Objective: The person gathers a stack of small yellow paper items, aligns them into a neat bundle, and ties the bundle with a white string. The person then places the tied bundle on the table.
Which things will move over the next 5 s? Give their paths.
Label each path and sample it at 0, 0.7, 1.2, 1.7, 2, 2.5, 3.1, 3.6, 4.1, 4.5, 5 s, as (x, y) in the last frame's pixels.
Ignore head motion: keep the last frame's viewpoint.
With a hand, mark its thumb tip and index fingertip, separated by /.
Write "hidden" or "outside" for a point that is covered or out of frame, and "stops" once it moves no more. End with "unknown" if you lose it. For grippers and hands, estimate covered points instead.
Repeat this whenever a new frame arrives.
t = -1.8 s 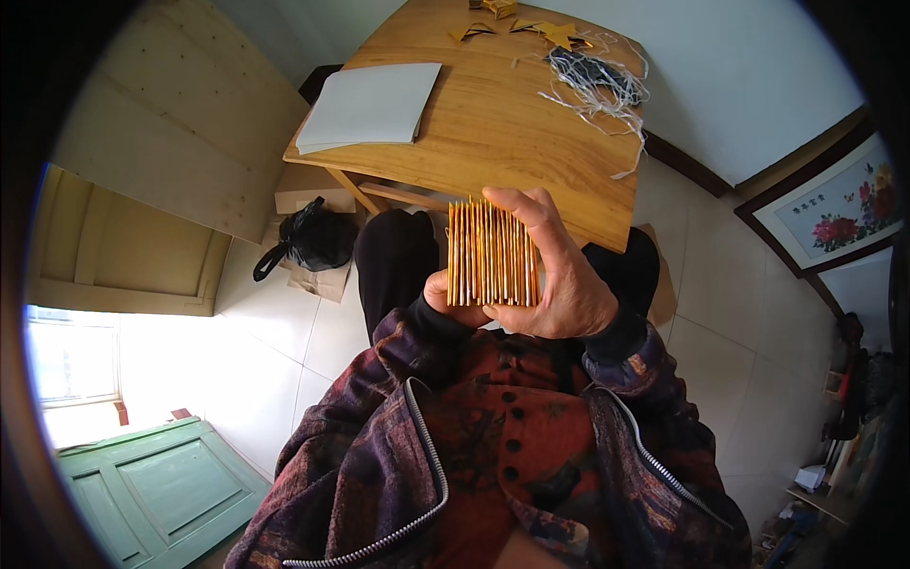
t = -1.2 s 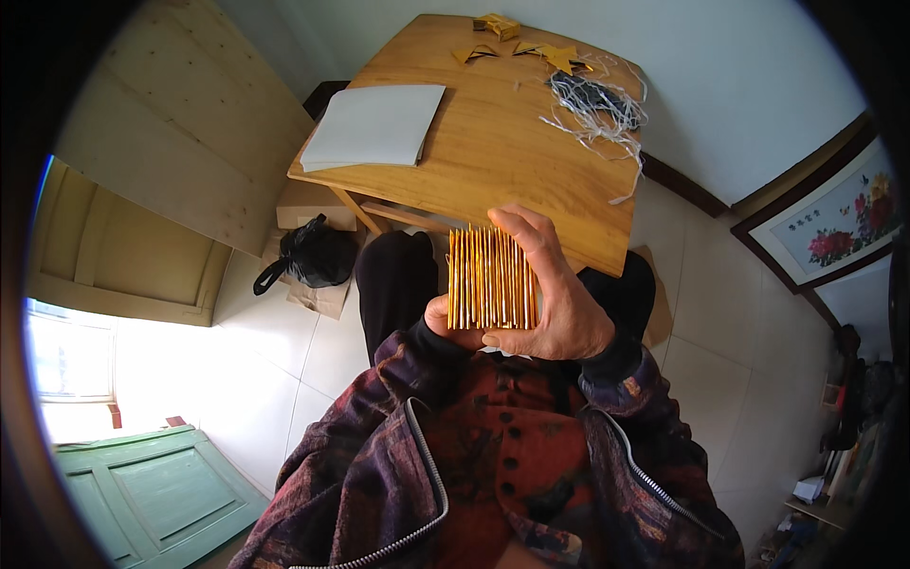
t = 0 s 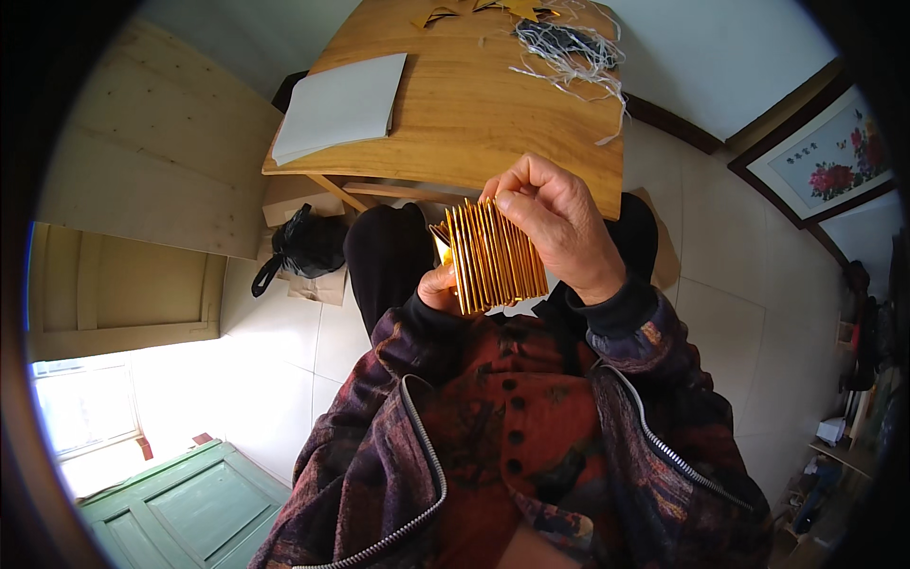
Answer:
stack of folded gold paper pieces: (492, 256) (470, 220) (495, 163) (494, 142) (496, 136) stops
left hand: (445, 275)/(498, 240) (439, 240)/(474, 209) (493, 184)/(474, 159) (494, 169)/(468, 132) (493, 132)/(471, 114) (469, 120)/(471, 121) (471, 114)/(471, 120) (466, 120)/(474, 120) (464, 119)/(471, 124) stops
right hand: (501, 200)/(499, 204) (499, 223)/(502, 159) (513, 179)/(513, 136) (508, 152)/(518, 119) (509, 153)/(516, 118) (507, 129)/(513, 124) (502, 128)/(511, 122) (512, 121)/(511, 120) (511, 120)/(511, 125) stops

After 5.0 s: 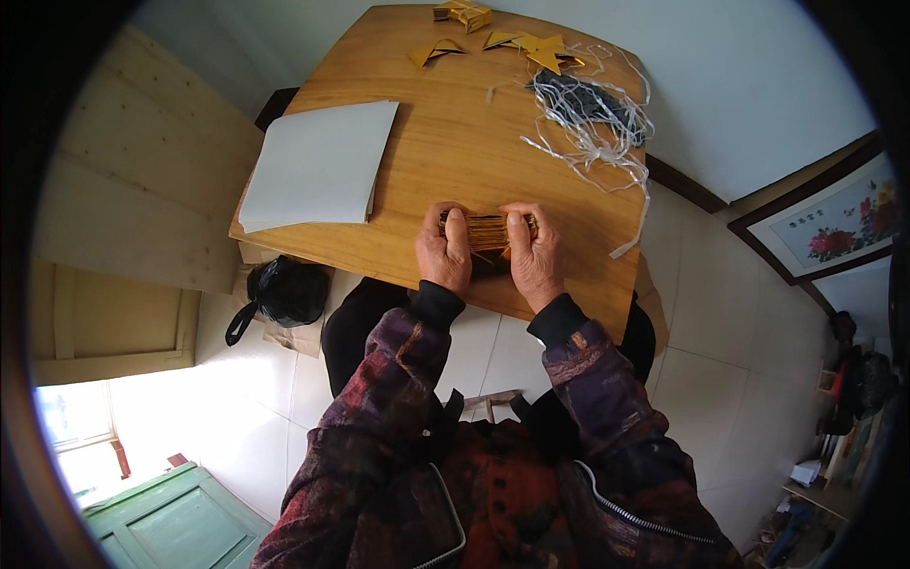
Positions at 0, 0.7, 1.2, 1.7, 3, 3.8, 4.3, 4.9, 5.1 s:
stack of folded gold paper pieces: (488, 233) (496, 269) (505, 304) (493, 336) (474, 344) (495, 244) (478, 237) stops
left hand: (456, 208)/(466, 216) (468, 242)/(463, 249) (510, 335)/(488, 286) (465, 359)/(475, 305) (428, 375)/(465, 310) (480, 264)/(468, 227) (486, 260)/(472, 223) (493, 264)/(467, 202) (496, 263)/(469, 203)
right hand: (510, 214)/(507, 218) (525, 230)/(533, 248) (549, 253)/(550, 277) (592, 314)/(546, 271) (524, 416)/(524, 301) (517, 269)/(526, 211) (506, 256)/(495, 209) (515, 251)/(506, 227) (517, 252)/(509, 228)

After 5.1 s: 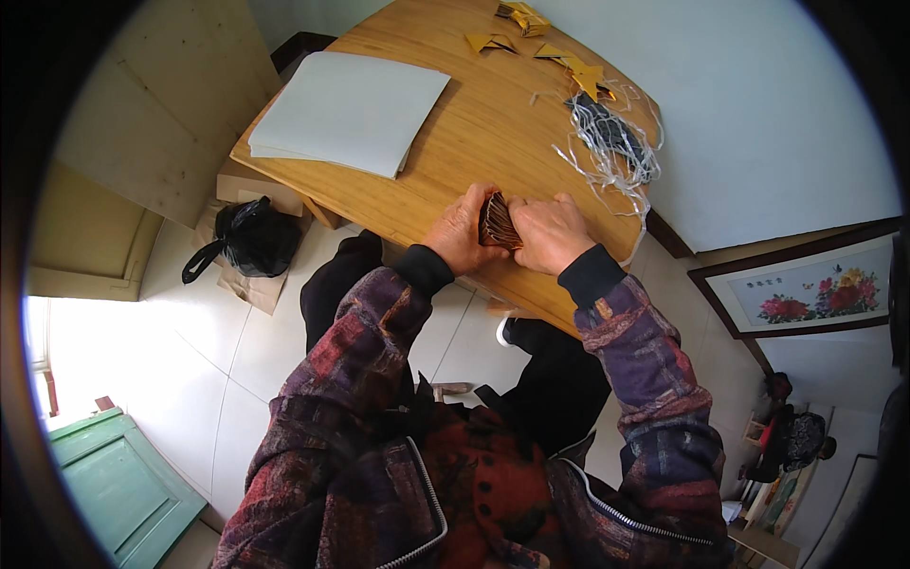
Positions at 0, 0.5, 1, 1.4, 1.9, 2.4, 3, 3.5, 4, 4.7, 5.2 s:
stack of folded gold paper pieces: (500, 223) (500, 222) (500, 222) (501, 224) (509, 225) (502, 226) (512, 225) (513, 224) (512, 226) (535, 255) (554, 369)
left hand: (504, 252)/(496, 190) (504, 250)/(494, 194) (507, 256)/(497, 184) (518, 269)/(470, 173) (535, 273)/(482, 176) (513, 261)/(463, 173) (525, 273)/(492, 185) (509, 243)/(502, 198) (511, 242)/(502, 206) (518, 312)/(514, 237) (518, 416)/(524, 341)
right hand: (525, 246)/(523, 222) (523, 245)/(521, 222) (517, 247)/(519, 219) (523, 253)/(522, 217) (526, 251)/(523, 216) (528, 253)/(522, 215) (531, 252)/(526, 214) (532, 246)/(528, 210) (533, 246)/(527, 217) (505, 304)/(503, 267) (498, 394)/(507, 358)

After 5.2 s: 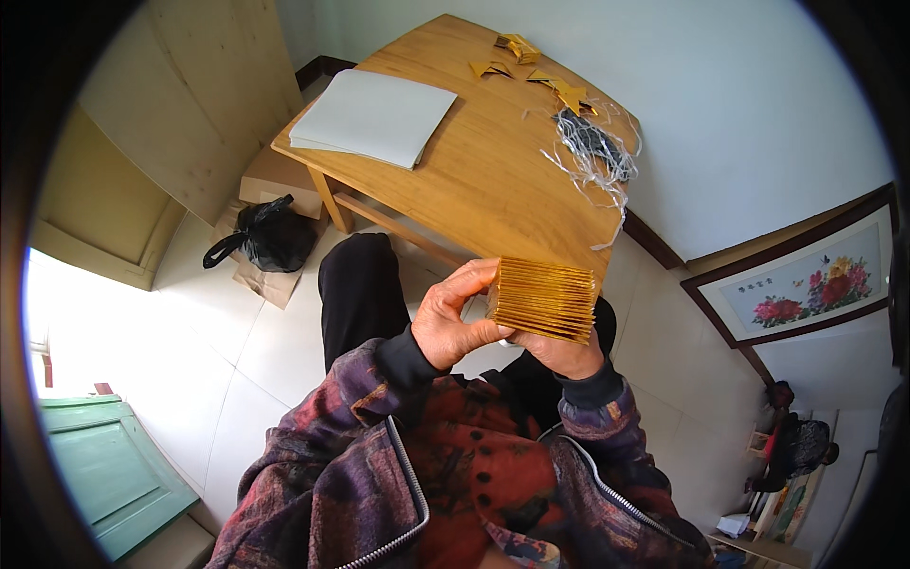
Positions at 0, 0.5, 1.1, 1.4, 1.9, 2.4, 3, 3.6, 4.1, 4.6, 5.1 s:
stack of folded gold paper pieces: (542, 299) (556, 336) (559, 327) (557, 332) (545, 336) (526, 339) (519, 350) (520, 359) (506, 363) (495, 363) (502, 349)
left hand: (513, 338)/(516, 273) (528, 362)/(535, 289) (521, 329)/(535, 310) (523, 326)/(545, 307) (513, 335)/(533, 314) (537, 311)/(551, 291) (521, 330)/(541, 312) (492, 343)/(518, 334) (474, 342)/(492, 336) (468, 343)/(477, 345) (475, 382)/(462, 332)
right hand: (495, 328)/(503, 295) (509, 344)/(514, 306) (502, 359)/(512, 302) (507, 369)/(508, 312) (507, 377)/(502, 320) (532, 377)/(492, 318) (519, 397)/(481, 329) (500, 401)/(489, 323) (486, 409)/(466, 367) (473, 409)/(455, 381) (459, 385)/(452, 344)

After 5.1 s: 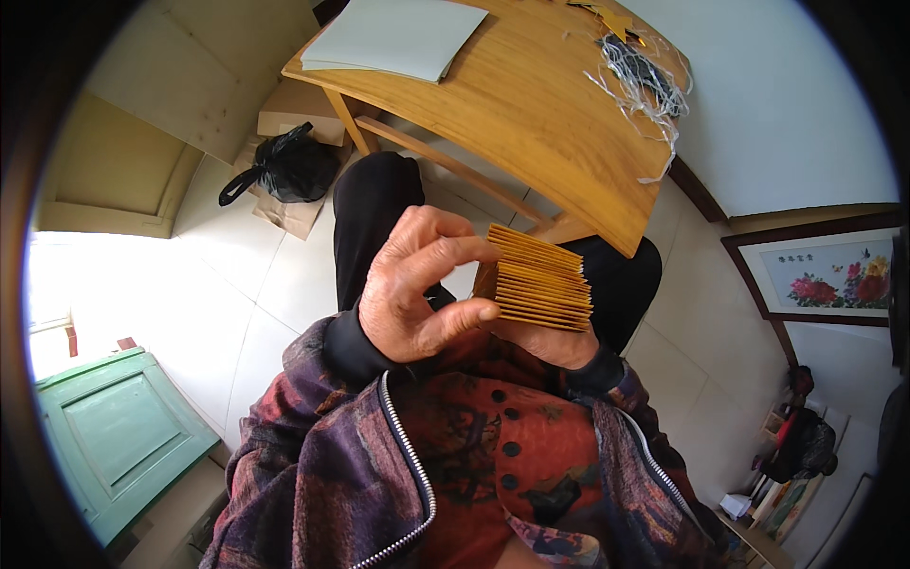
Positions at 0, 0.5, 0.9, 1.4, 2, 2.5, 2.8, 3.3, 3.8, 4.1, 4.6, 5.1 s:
stack of folded gold paper pieces: (535, 282) (524, 287) (522, 290) (514, 296) (510, 298) (508, 305) (509, 304) (498, 298) (497, 302) (498, 302) (500, 308) (506, 312)
left hand: (500, 319)/(487, 256) (504, 336)/(490, 278) (482, 305)/(481, 283) (468, 280)/(475, 285) (471, 273)/(474, 270) (475, 285)/(469, 272) (467, 284)/(465, 275) (453, 288)/(465, 277) (449, 288)/(466, 284) (454, 286)/(464, 285) (470, 306)/(461, 285) (475, 291)/(484, 282)
right hand: (482, 320)/(477, 273) (483, 323)/(480, 277) (477, 321)/(473, 281) (491, 300)/(482, 271) (487, 306)/(480, 275) (482, 333)/(483, 286) (482, 339)/(476, 299) (474, 358)/(460, 343) (471, 355)/(458, 325) (472, 359)/(460, 330) (469, 368)/(453, 328) (466, 363)/(457, 342)

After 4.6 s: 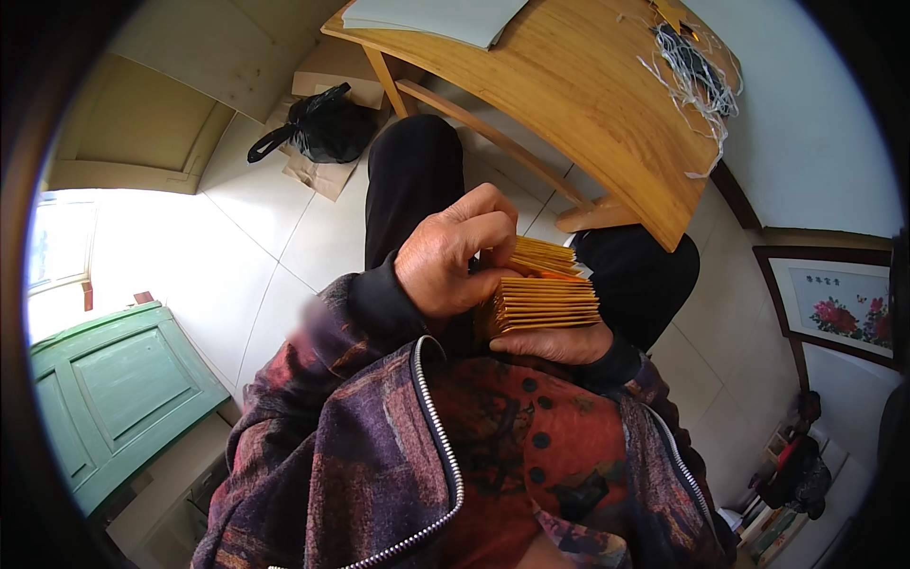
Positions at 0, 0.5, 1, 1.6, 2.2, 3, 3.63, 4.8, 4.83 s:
stack of folded gold paper pieces: (539, 287) (544, 291) (543, 290) (543, 286) (542, 286) (537, 276) (545, 270) (604, 128) (606, 127)
left hand: (508, 281)/(501, 258) (515, 267)/(525, 258) (505, 266)/(522, 257) (508, 266)/(505, 262) (502, 256)/(512, 243) (487, 254)/(507, 188) (558, 337)/(512, 184) (627, 159)/(575, 76) (631, 158)/(580, 77)
right hand: (498, 346)/(485, 303) (497, 340)/(489, 318) (497, 341)/(487, 319) (496, 338)/(491, 315) (499, 336)/(491, 299) (502, 325)/(491, 278) (511, 311)/(514, 266) (625, 160)/(630, 128) (627, 158)/(630, 127)

